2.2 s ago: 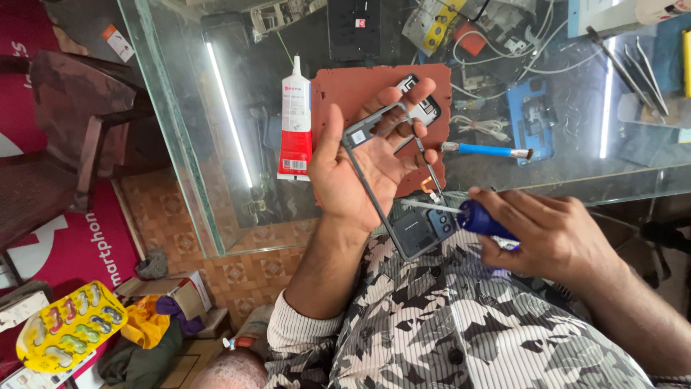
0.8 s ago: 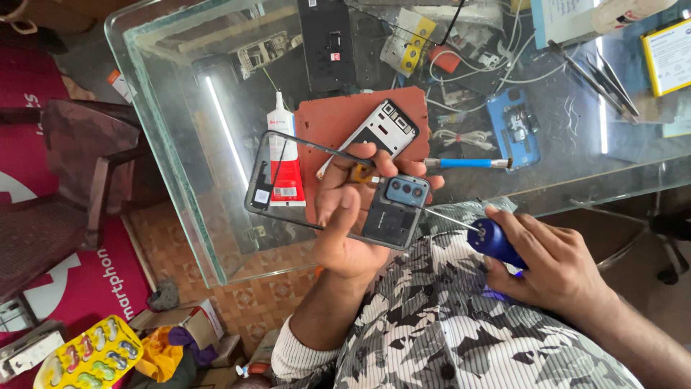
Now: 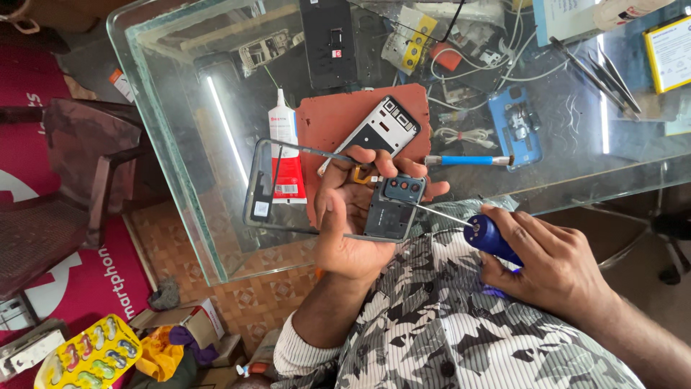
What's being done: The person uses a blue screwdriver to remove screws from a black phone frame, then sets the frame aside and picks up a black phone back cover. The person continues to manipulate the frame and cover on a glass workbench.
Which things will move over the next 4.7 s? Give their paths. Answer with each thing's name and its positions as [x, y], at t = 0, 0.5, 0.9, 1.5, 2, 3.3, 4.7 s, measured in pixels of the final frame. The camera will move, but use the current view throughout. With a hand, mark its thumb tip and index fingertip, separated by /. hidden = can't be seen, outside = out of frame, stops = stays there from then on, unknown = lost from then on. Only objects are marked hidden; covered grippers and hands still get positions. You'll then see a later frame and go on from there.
black phone frame: [334, 191] [343, 191] [335, 187] [356, 185] [367, 193] [385, 194] [396, 203]
blue electric screwdriver: [490, 239] [483, 238] [510, 234] [503, 236] [496, 237] [519, 236] [522, 232]
left hand: [328, 203]/[373, 166] [325, 198]/[384, 166] [338, 191]/[363, 150] [363, 191]/[399, 160] [376, 202]/[414, 176] [314, 181]/[434, 199] [329, 184]/[446, 211]
right hand: [484, 254]/[491, 204] [478, 253]/[484, 204] [507, 246]/[510, 199] [502, 248]/[506, 202] [493, 251]/[501, 204] [516, 250]/[522, 201] [518, 246]/[526, 198]

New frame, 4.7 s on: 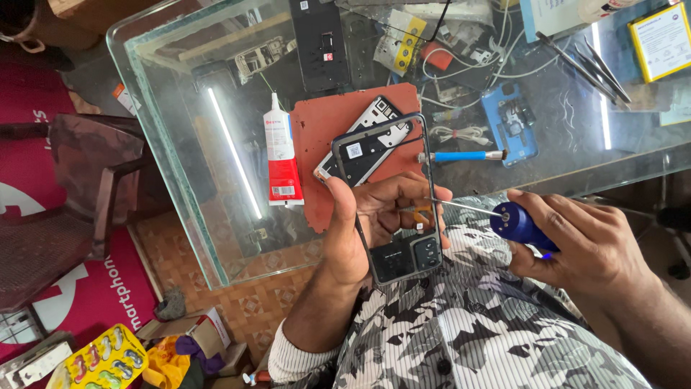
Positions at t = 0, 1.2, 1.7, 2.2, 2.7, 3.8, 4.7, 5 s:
black phone frame: [389, 199] [389, 204] [393, 208] [394, 212] [396, 215] [396, 228] [398, 229] [404, 200]
blue electric screwdriver: [517, 225] [511, 220] [512, 218] [512, 215] [515, 213] [518, 212] [518, 208] [525, 202]
left hand: [321, 182]/[439, 205] [330, 190]/[440, 175] [335, 191]/[439, 180] [340, 192]/[438, 174] [339, 193]/[435, 158] [337, 211]/[439, 177] [343, 216]/[447, 168] [400, 204]/[388, 109]
right hand: [514, 239]/[519, 190] [511, 233]/[513, 183] [509, 234]/[515, 182] [507, 229]/[516, 178] [513, 229]/[519, 177] [515, 227]/[520, 175] [517, 222]/[525, 172] [513, 223]/[515, 171]

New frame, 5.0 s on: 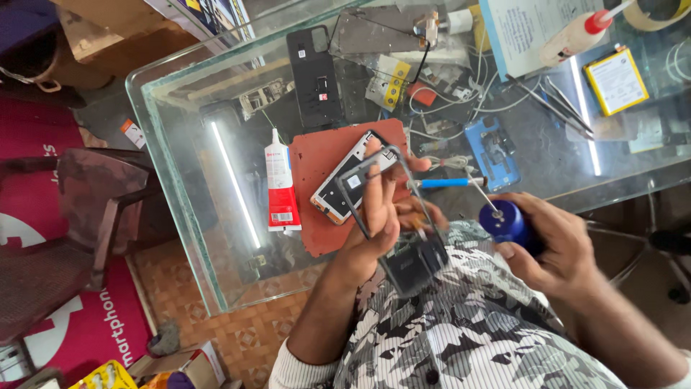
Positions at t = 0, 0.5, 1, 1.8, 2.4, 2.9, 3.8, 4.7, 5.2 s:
black phone frame: [391, 221] [380, 191] [435, 173] [449, 206] [420, 225] [438, 229] stops
blue electric screwdriver: [504, 224] [492, 225] [527, 216] [558, 224] [530, 228] [540, 211] [543, 210] [544, 209] [537, 212]
left hand: [387, 225]/[375, 141] [360, 198]/[340, 127] [464, 188]/[464, 166] [368, 187]/[453, 146] [446, 181]/[465, 149] [471, 190]/[495, 154] [471, 194]/[501, 167] [471, 195]/[501, 167] [468, 188]/[498, 168]
right hand: [495, 243]/[493, 195] [483, 233]/[476, 203] [489, 228]/[515, 195] [522, 248]/[537, 209] [522, 244]/[522, 196] [541, 228]/[539, 172] [543, 226]/[541, 175] [542, 225]/[542, 173] [534, 228]/[537, 175]

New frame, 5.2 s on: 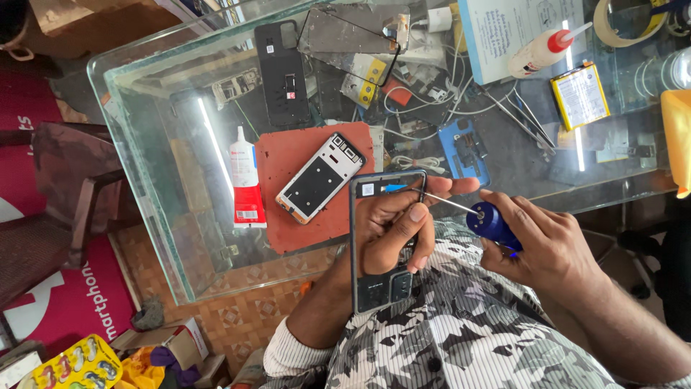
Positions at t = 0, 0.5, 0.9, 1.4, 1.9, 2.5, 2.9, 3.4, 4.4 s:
black phone frame: [387, 241] [388, 242] [388, 245] [389, 243] [381, 230] [384, 227] [382, 222] [384, 218] [374, 210]
blue electric screwdriver: [490, 225] [490, 225] [487, 226] [479, 225] [498, 220] [501, 216] [494, 225] [500, 217] [518, 204]
left hand: [418, 204]/[448, 186] [421, 207]/[452, 186] [418, 207]/[448, 181] [419, 203]/[443, 175] [411, 203]/[447, 162] [414, 213]/[453, 167] [411, 211]/[452, 165] [409, 216]/[446, 165] [386, 219]/[428, 182]
right hand: [487, 239]/[492, 190] [482, 240]/[492, 191] [481, 240]/[489, 193] [471, 241]/[480, 192] [494, 235]/[497, 185] [498, 231]/[499, 185] stops

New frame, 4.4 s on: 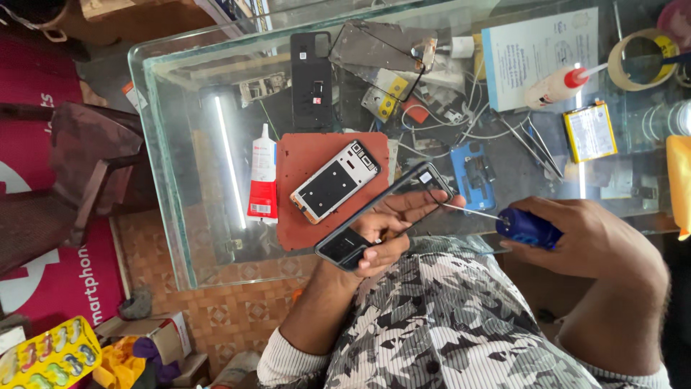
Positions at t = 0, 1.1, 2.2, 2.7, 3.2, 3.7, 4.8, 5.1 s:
black phone frame: [385, 216] [402, 219] [440, 172] [427, 191] [431, 199] [404, 205] [238, 196] [238, 196]
blue electric screwdriver: [524, 227] [518, 211] [522, 202] [496, 227] [491, 218] [503, 213] [468, 223] [423, 239]
left hand: [396, 226]/[440, 195] [414, 227]/[451, 195] [335, 198]/[424, 145] [357, 166]/[425, 124] [372, 183]/[447, 145] [374, 176]/[404, 150] [324, 196]/[327, 169] [429, 198]/[443, 199]
right hand: [502, 250]/[507, 207] [517, 224]/[514, 177] [499, 200]/[508, 176] [485, 237]/[487, 194] [481, 230]/[494, 185] [492, 220]/[506, 180] [454, 244]/[474, 192] [485, 228]/[485, 218]

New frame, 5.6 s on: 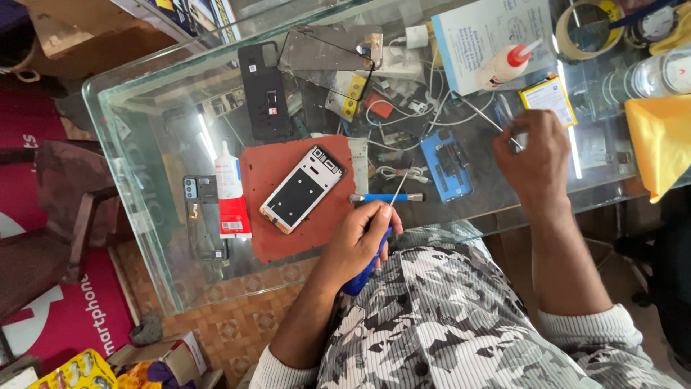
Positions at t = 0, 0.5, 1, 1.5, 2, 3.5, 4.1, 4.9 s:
blue electric screwdriver: [369, 259] [404, 215] [407, 223] [413, 237] [416, 240] [366, 293] [375, 280] [368, 295]
metal tweezers: [507, 121] [435, 196] [433, 200] [446, 214] [451, 213] [480, 186] [466, 226] [468, 218]
left hand: [387, 208]/[396, 230] [397, 227]/[395, 242] [403, 233]/[396, 243] [408, 251]/[396, 259] [409, 252]/[404, 262] [398, 247]/[393, 276] [412, 260]/[408, 286] [403, 249]/[397, 282]
right hand: [502, 126]/[515, 119] [443, 203]/[431, 192] [434, 211]/[430, 206] [449, 219]/[445, 223] [456, 218]/[450, 223] [478, 201]/[469, 205] [452, 226]/[455, 220] [456, 218]/[446, 222]

